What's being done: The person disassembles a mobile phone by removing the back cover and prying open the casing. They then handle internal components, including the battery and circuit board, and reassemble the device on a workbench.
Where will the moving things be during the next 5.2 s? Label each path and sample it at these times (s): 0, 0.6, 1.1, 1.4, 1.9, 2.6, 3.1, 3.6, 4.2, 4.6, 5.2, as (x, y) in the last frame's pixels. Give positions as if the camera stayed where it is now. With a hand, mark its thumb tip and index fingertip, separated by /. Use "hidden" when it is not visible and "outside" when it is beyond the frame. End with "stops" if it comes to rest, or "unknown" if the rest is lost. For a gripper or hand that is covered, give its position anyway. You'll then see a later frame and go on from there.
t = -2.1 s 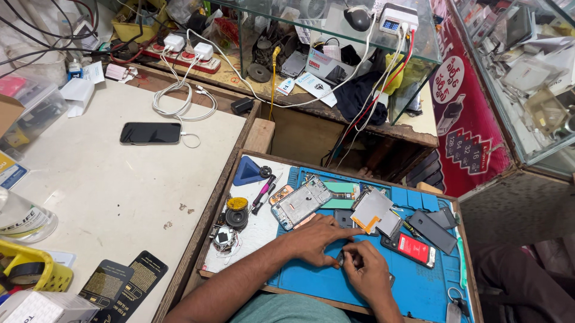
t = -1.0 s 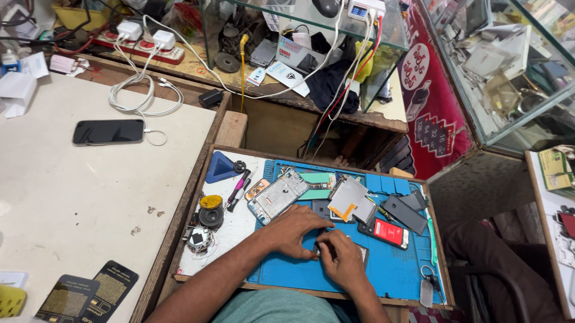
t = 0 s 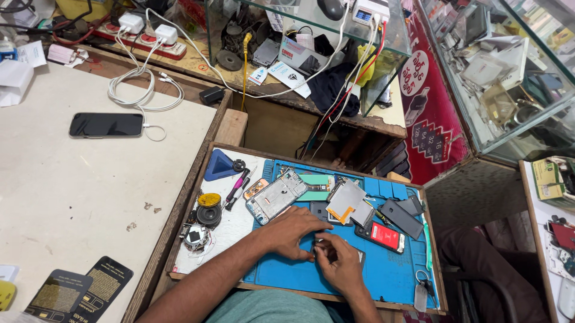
right hand: (317, 249)/(319, 237) (318, 249)/(322, 246) (315, 254)/(318, 251) (318, 245)/(321, 242) (317, 246)/(318, 241) (318, 251)/(319, 247) stops

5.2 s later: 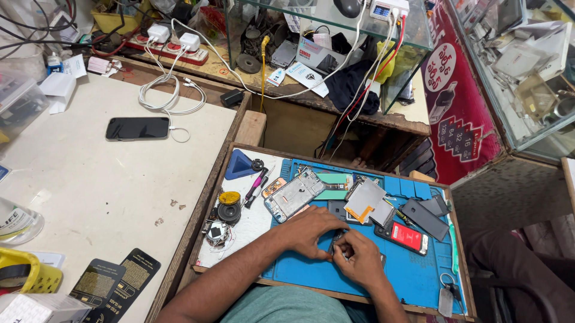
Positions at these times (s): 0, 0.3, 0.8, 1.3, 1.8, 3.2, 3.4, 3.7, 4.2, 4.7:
left hand: (327, 260)/(345, 228) (327, 262)/(346, 226) (328, 263)/(346, 226) (328, 263)/(346, 227) (327, 261)/(346, 227) (321, 252)/(343, 233) (322, 252)/(342, 237) (321, 251)/(343, 237) (329, 256)/(342, 238) (337, 246)/(336, 240)
right hand: (335, 250)/(339, 247) (335, 249)/(339, 246) (335, 250)/(338, 248) (333, 254)/(336, 251) (333, 256)/(336, 253) (346, 253)/(342, 248) (348, 255)/(344, 251) (345, 258)/(342, 252) (350, 252)/(348, 243) (350, 249)/(350, 236)

